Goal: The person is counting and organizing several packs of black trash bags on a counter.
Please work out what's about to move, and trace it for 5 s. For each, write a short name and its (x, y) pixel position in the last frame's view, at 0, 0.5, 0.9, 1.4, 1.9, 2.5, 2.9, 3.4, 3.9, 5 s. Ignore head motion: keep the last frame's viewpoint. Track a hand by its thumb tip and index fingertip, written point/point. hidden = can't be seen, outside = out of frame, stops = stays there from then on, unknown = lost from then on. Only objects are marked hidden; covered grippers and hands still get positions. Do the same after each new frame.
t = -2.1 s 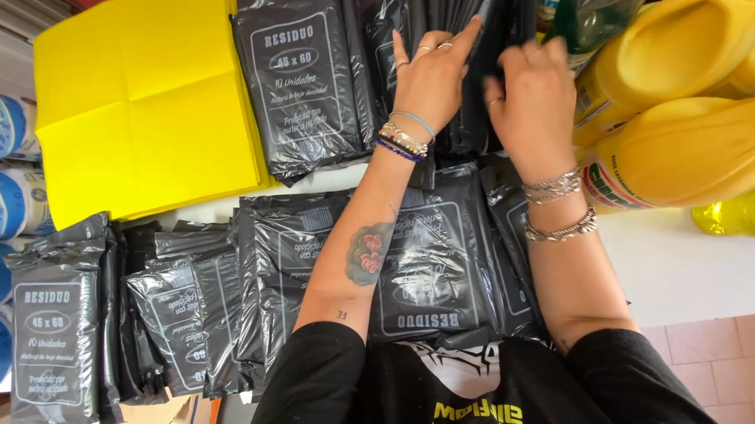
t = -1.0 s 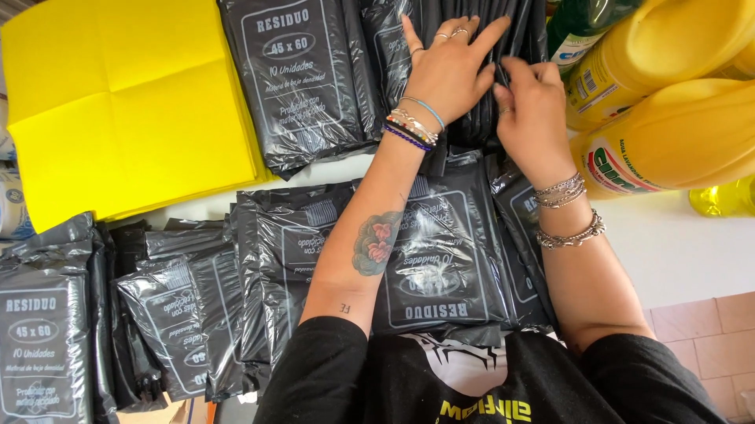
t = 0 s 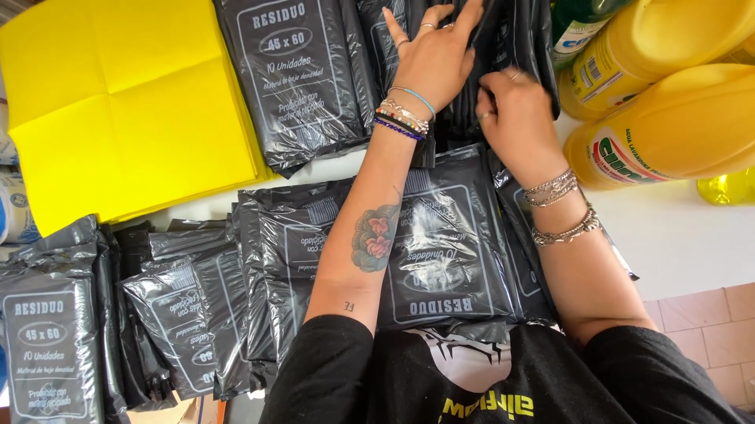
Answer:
bunch of black trash bag packs: (505, 47) (499, 50) (504, 47) (504, 52) (504, 53) (504, 53) (507, 58) (505, 57) (506, 58) (499, 62)
left hand: (459, 54)/outside (458, 58)/(473, 34) (438, 68)/(468, 25) (445, 55)/(444, 63) (439, 63)/(434, 63) (415, 63)/(420, 72) (404, 51)/(441, 14) (399, 48)/(429, 11) (403, 44)/(418, 17) (388, 32)/(384, 13)
right hand: (499, 91)/(496, 88) (525, 96)/(525, 67) (491, 111)/(495, 106) (449, 99)/(473, 63) (500, 92)/(506, 101) (451, 98)/(480, 98) (431, 109)/(432, 82) (418, 106)/(433, 85) (413, 93)/(431, 90) (460, 125)/(465, 120)

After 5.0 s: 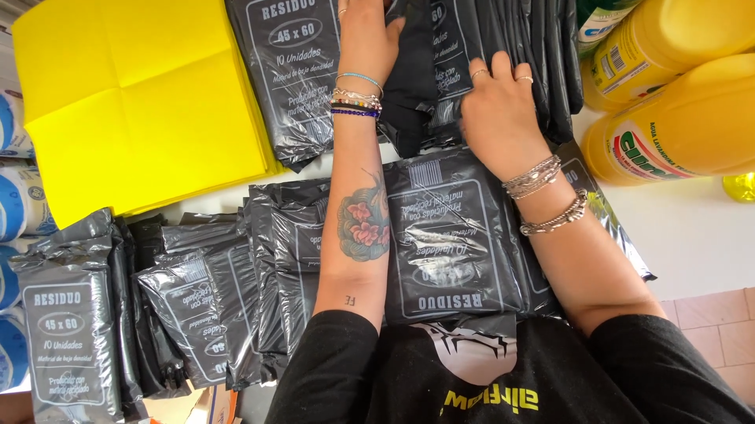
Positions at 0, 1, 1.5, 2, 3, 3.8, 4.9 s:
bunch of black trash bag packs: (513, 49) (471, 55) (484, 54) stops
pile of black trash bag packs: (302, 66) (308, 75) (307, 88) (296, 82) (304, 81) (300, 87) (288, 94)
left hand: (398, 19)/outside (359, 20)/(353, 25) (360, 72)/(328, 61) (283, 66)/(288, 70) (289, 66)/(289, 64) (272, 73)/(264, 81) (251, 86)/(250, 72)
right hand: (472, 116)/(478, 111) (529, 61)/(529, 24) (390, 78)/(401, 70) (343, 89)/(345, 74) (355, 95)/(382, 95) (352, 99)/(384, 102) (338, 97)/(355, 98)

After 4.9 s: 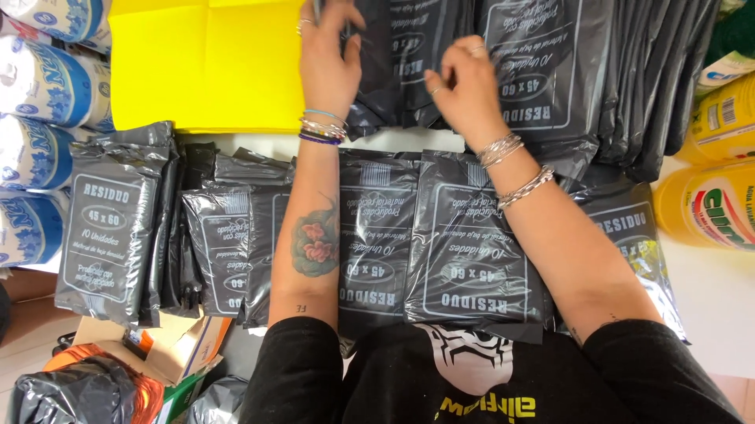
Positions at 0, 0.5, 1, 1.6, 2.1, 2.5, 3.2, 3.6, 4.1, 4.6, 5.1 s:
bunch of black trash bag packs: (587, 68) (587, 68) (587, 68) (587, 68) (587, 68) (587, 68) (587, 68) (587, 68) (587, 68) (587, 68) (604, 78)
pile of black trash bag packs: (395, 57) (394, 55) (393, 59) (394, 58) (379, 41) (389, 73) (393, 79) (391, 69) (393, 78) (396, 83) (402, 88)
left hand: (353, 41)/(359, 25) (361, 33)/(351, 39) (365, 34)/(355, 33) (365, 25)/(345, 10) (441, 28)/(457, 24) (437, 33)/(447, 35) (437, 33)/(418, 22) (449, 39)/(447, 40) (426, 50)/(433, 49) (425, 49)/(463, 53) (434, 55)/(443, 55)
right hand: (430, 75)/(447, 81) (454, 74)/(444, 67) (408, 75)/(420, 91) (431, 79)/(457, 85) (399, 117)/(400, 119) (410, 128)/(405, 114) (429, 89)/(453, 89) (443, 100)/(442, 101) (479, 99)/(473, 86) (484, 103)/(481, 87) (475, 88)/(490, 84)

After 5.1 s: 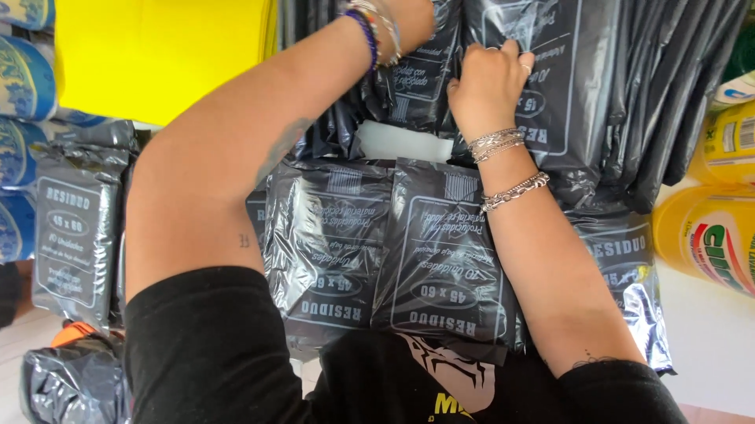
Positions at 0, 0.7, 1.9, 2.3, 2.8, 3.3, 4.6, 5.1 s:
bunch of black trash bag packs: (590, 82) (585, 81) (593, 81) (583, 75) (597, 68) (596, 69) (593, 82) (586, 82)
pile of black trash bag packs: (377, 77) (379, 85) (384, 68) (383, 72) (394, 72) (388, 69) (369, 71) (360, 50)
left hand: (412, 39)/(423, 39) (451, 67)/(459, 71) (431, 19)/(424, 21) (451, 47)/(477, 45) (456, 38)/(483, 42) (459, 53)/(467, 25) (404, 37)/(470, 7) (423, 15)/(420, 22)
right hand: (455, 81)/(470, 77) (481, 68)/(492, 67) (472, 74)/(465, 52) (481, 79)/(471, 67) (483, 77)/(476, 62) (481, 80)/(463, 75) (434, 102)/(449, 59) (459, 80)/(426, 39)

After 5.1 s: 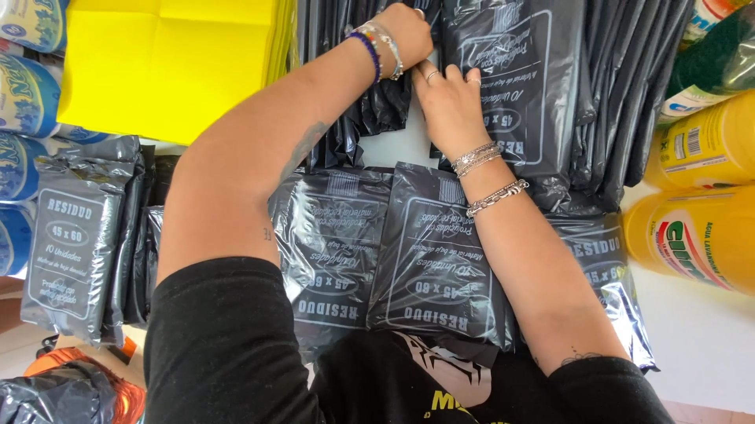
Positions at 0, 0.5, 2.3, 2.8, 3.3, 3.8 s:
pile of black trash bag packs: (354, 77) (335, 76) hidden hidden hidden hidden
stack of black Residuo bag packs: (77, 241) (77, 241) (77, 241) (77, 241) (77, 241) (62, 276)
left hand: (411, 47)/(408, 54) (355, 40)/(366, 43) outside outside outside/(9, 316) (28, 306)/(38, 274)
right hand: (445, 102)/(415, 66) (435, 103)/(430, 70) (371, 194)/(356, 165) outside (117, 357)/(127, 316) (101, 331)/(139, 290)

